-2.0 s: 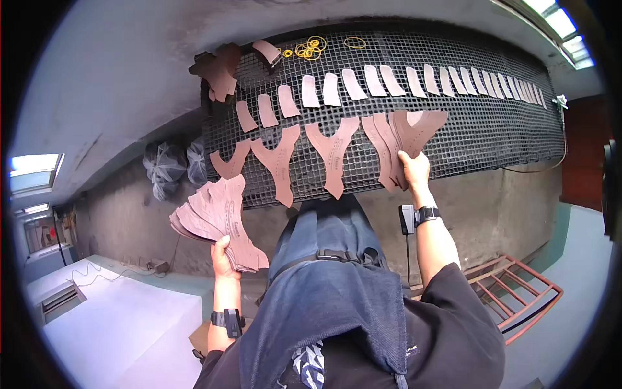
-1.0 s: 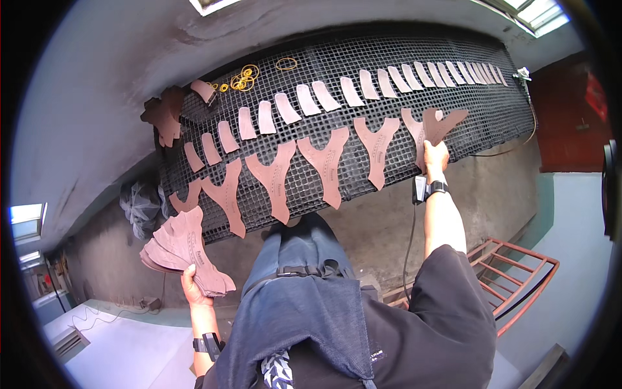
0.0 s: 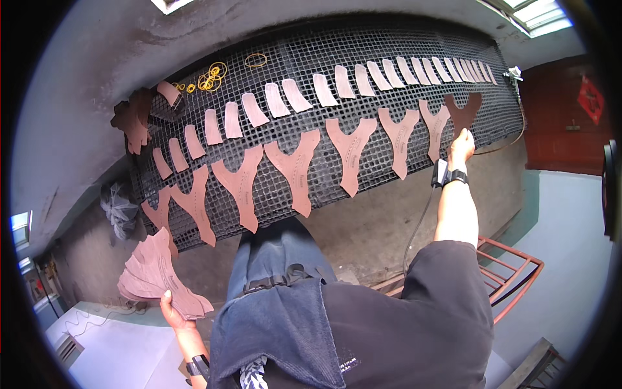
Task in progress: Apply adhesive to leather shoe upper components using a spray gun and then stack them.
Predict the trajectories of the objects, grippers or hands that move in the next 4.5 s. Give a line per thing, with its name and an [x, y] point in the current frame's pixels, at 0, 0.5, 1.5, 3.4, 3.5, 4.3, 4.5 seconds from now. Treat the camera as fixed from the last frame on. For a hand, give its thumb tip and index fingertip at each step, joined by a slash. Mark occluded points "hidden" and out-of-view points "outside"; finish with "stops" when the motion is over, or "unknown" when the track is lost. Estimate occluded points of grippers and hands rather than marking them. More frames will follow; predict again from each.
fanned stack of Y-shaped leather pieces: [154, 273] [201, 297] [398, 264] [479, 202] [478, 204] [484, 166] [491, 157]
Y-shaped pink leather piece: hidden hidden hidden [483, 95] [486, 93] [505, 106] [505, 103]
left hand: [165, 292]/[173, 283] [216, 312]/[220, 298] [420, 278]/[404, 262] [488, 203]/[479, 199] [487, 204]/[479, 200] [493, 175]/[482, 171] [499, 167]/[488, 163]
right hand: [465, 127]/[466, 127] [467, 133]/[477, 127] [453, 132]/[456, 111] [481, 106]/[476, 108] [484, 104]/[478, 106] [506, 112]/[505, 107] [497, 121]/[498, 107]

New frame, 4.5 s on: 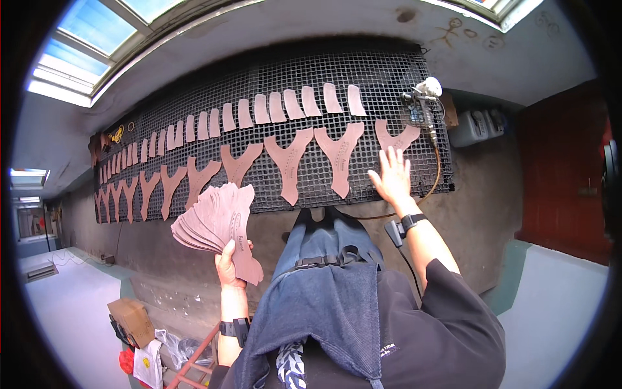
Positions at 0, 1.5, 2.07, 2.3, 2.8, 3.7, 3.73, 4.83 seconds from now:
fanned stack of Y-shaped leather pieces: [219, 226] [254, 212] [250, 209] [255, 209] [271, 210] [290, 257] [290, 262] [312, 241]
spray gun with white cup and hose: [426, 93] [426, 93] [426, 93] [426, 93] [426, 93] [424, 91] [424, 91] [501, 93]
Y-shaped pink leather piece: hidden [301, 198] [405, 147] [407, 145] [426, 142] [429, 148] stops
left hand: [231, 242]/[235, 233] [281, 234]/[282, 219] [271, 227]/[270, 218] [278, 226]/[276, 217] [291, 227]/[290, 219] [317, 289]/[303, 264] [317, 292]/[304, 267] [309, 269]/[309, 261]
right hand: [371, 173]/[384, 152] [322, 198]/[322, 202] [379, 181]/[388, 156] [386, 176]/[396, 152] [401, 170]/[416, 148] [408, 103]/[408, 103] [407, 102]/[408, 104] [487, 74]/[479, 83]

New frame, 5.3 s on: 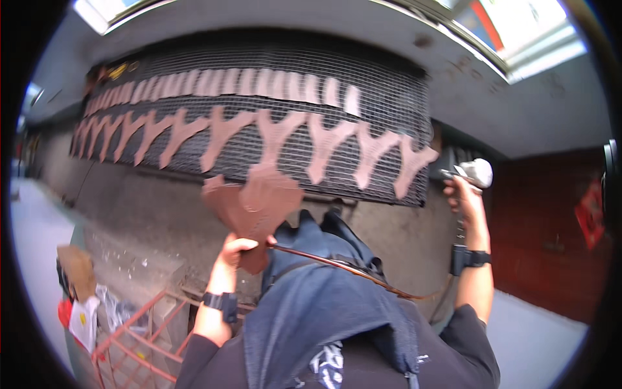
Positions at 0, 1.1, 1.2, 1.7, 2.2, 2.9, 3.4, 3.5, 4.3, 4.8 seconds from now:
fanned stack of Y-shaped leather pieces: [253, 207] [310, 195] [309, 195] [298, 203] [296, 203] [300, 200] [304, 200] [302, 201] [263, 213] [258, 206]
spray gun with white cup and hose: [472, 174] [461, 158] [464, 153] [449, 139] [436, 195] [451, 184] [476, 160] [477, 160] [431, 187] [419, 138]
left hand: [250, 245]/[267, 234] [310, 229]/[315, 217] [310, 231]/[314, 218] [303, 239]/[306, 221] [293, 235]/[302, 224] [298, 232]/[304, 221] [305, 233]/[308, 218] [304, 234]/[306, 218] [259, 246]/[271, 234] [258, 241]/[269, 229]
right hand: [456, 177]/[448, 184] [443, 163]/[445, 172] [447, 157]/[448, 165] [431, 148]/[431, 152] [416, 211]/[416, 209] [432, 196]/[433, 201] [459, 162]/[458, 168] [458, 164]/[458, 169] [410, 196]/[412, 198] [399, 151]/[401, 150]

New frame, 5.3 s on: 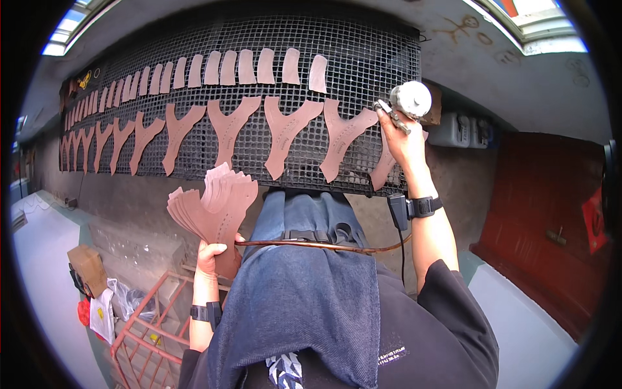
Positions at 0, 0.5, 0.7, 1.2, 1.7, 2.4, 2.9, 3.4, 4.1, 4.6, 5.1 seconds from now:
fanned stack of Y-shaped leather pieces: [216, 209] [216, 215] [215, 217] [213, 216] [210, 214] [214, 210] [216, 206] [218, 200] [171, 214] [168, 211] [167, 209]
spray gun with white cup and hose: [406, 104] [388, 107] [381, 92] [364, 159] [363, 160] [366, 188] [385, 157] [425, 116] [348, 139] [322, 110] [326, 83]
left hand: [220, 247]/[232, 229] [224, 251]/[230, 226] [223, 253]/[233, 234] [219, 251]/[228, 230] [212, 249]/[226, 233] [214, 246]/[228, 230] [216, 242]/[229, 225] [219, 237]/[232, 221] [173, 248]/[186, 233] [170, 243]/[182, 228] [170, 242]/[182, 227]
right hand: [379, 113]/[386, 119] [364, 125]/[368, 120] [354, 111]/[362, 110] [344, 183]/[349, 177] [340, 183]/[349, 178] [343, 212]/[346, 206] [360, 178]/[367, 175] [399, 121]/[403, 128] [315, 151]/[324, 146] [294, 130]/[306, 126] [296, 101]/[308, 100]

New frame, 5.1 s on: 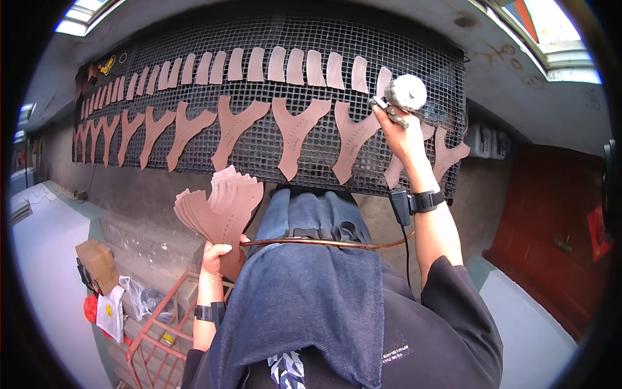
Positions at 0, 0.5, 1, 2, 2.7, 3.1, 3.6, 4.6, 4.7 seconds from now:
fanned stack of Y-shaped leather pieces: [221, 210] [219, 211] [221, 208] [232, 199] [174, 200] [177, 198] [177, 200] [180, 191] [180, 190]
spray gun with white cup and hose: [401, 97] [384, 155] [381, 180] [419, 112] [347, 139] [330, 112] [345, 88] [323, 181] [327, 178]
left hand: [226, 247]/[238, 230] [221, 245]/[236, 231] [219, 242]/[234, 230] [234, 235]/[246, 222] [173, 234]/[187, 221] [175, 231]/[189, 219] [178, 234]/[192, 219] [172, 224]/[189, 211] [173, 224]/[189, 211]
right hand: [374, 111]/[380, 110] [360, 177]/[366, 170] [357, 202]/[364, 200] [394, 124]/[397, 124] [318, 154]/[326, 152] [302, 130]/[313, 127] [314, 103]/[324, 104] [296, 201]/[307, 199] [299, 198]/[310, 196]

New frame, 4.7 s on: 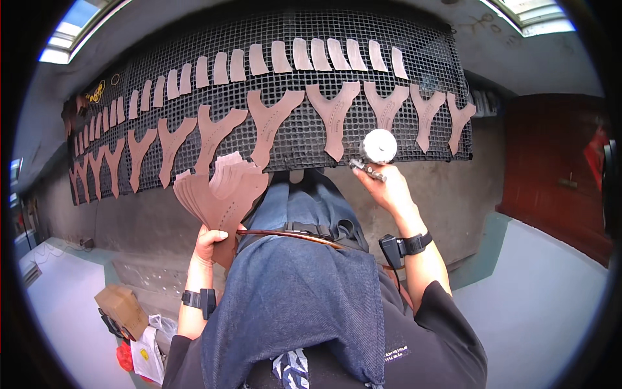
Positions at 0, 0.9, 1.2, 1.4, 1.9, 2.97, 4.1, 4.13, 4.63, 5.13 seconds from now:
fanned stack of Y-shaped leather pieces: [222, 197] [227, 203] [209, 205] [185, 211] [169, 211] [165, 215] [168, 206] [169, 206] [166, 199] [125, 205]
spray gun with white cup and hose: [376, 151] [407, 78] [386, 121] [374, 152] [310, 92] [281, 87] [321, 107] [326, 103] [342, 78] [255, 119]
left hand: [222, 236]/[235, 218] [234, 240]/[244, 222] [211, 241]/[224, 223] [187, 245]/[200, 227] [172, 243]/[184, 227] [169, 246]/[181, 229] [169, 237]/[183, 225] [170, 236]/[184, 224] [166, 231]/[179, 216] [125, 234]/[137, 221]
right hand: [356, 175]/[361, 172] [383, 90]/[386, 92] [364, 139]/[369, 137] [347, 166]/[354, 164] [280, 113]/[292, 111] [261, 114]/[272, 108] [294, 131]/[307, 128] [299, 125]/[312, 123] [312, 93]/[321, 91] [229, 135]/[241, 131]

